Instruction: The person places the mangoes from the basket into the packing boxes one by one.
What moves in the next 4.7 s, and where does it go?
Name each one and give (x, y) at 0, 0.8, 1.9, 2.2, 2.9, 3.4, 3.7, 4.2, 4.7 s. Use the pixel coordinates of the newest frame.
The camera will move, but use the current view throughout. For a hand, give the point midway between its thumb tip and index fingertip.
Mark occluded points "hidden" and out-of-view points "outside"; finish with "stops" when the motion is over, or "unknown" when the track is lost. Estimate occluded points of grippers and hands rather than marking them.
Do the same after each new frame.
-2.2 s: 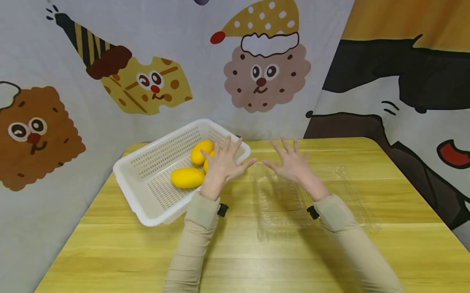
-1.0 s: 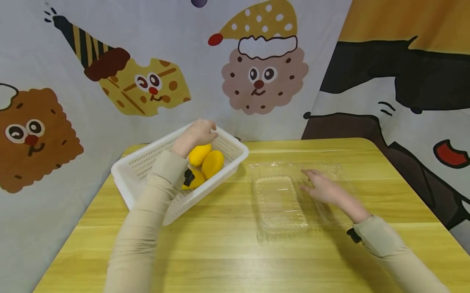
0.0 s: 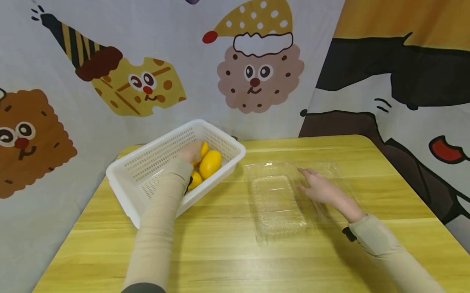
yellow mango: (200, 151) (198, 153) (200, 141) (210, 138) (241, 138) (262, 153) (272, 167) (281, 180) (281, 183)
left hand: (203, 152) (202, 152) (207, 138) (217, 134) (249, 137) (270, 152) (280, 164) (290, 176) (289, 178)

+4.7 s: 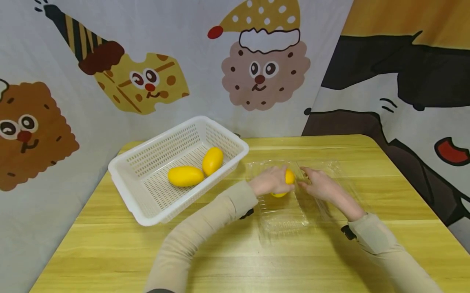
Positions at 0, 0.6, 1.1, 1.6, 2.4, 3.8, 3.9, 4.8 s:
left hand: (292, 177) (292, 173) (287, 169) (272, 152) (232, 145) (224, 157) (224, 157) (224, 163)

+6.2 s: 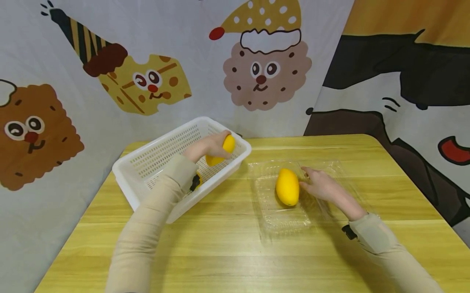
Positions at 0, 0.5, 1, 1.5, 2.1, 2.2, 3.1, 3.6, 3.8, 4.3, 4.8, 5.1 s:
yellow mango: (222, 150) (236, 152) (252, 158) (262, 174) (267, 176) (268, 177) (268, 179) (266, 189) stops
left hand: (233, 144) (248, 149) (265, 153) (273, 170) (279, 173) (279, 173) (279, 170) (276, 163) (272, 159) (241, 151) (209, 167) (199, 176)

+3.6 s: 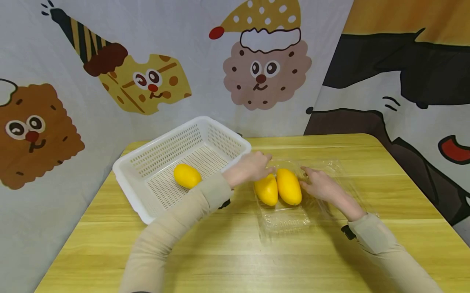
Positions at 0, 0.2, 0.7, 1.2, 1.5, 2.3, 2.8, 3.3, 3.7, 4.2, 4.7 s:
yellow mango: (188, 177) (188, 177) (188, 177) (188, 177) (188, 177) (191, 179) (192, 178) (198, 172) (205, 164) (218, 159) (240, 165)
left hand: (276, 163) (272, 158) (240, 150) (209, 167) (199, 175) (198, 178) (201, 172) (207, 166) (215, 163) (227, 159) (248, 165)

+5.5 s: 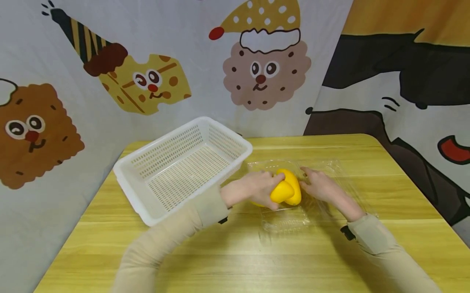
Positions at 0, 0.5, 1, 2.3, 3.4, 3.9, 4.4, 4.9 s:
yellow mango: (275, 194) (282, 201) (285, 213) stops
left hand: (281, 196) (287, 202) (291, 212) (261, 184) (257, 183) stops
right hand: (303, 175) (303, 175) (303, 175) (302, 175) (339, 173) (352, 175) unknown

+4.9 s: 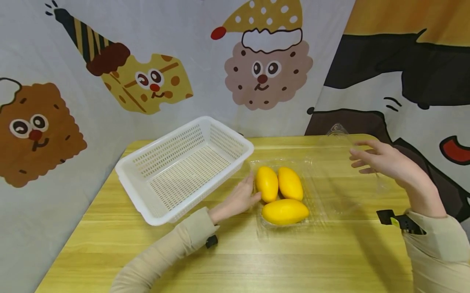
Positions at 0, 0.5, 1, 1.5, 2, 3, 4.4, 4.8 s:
clear plastic clamshell box: (303, 187) (294, 187) (286, 191) stops
left hand: (258, 181) (258, 180) (255, 171) (255, 168) (255, 164) (256, 163) (254, 187) (260, 216)
right hand: (355, 148) (323, 152) (301, 163) (296, 165) stops

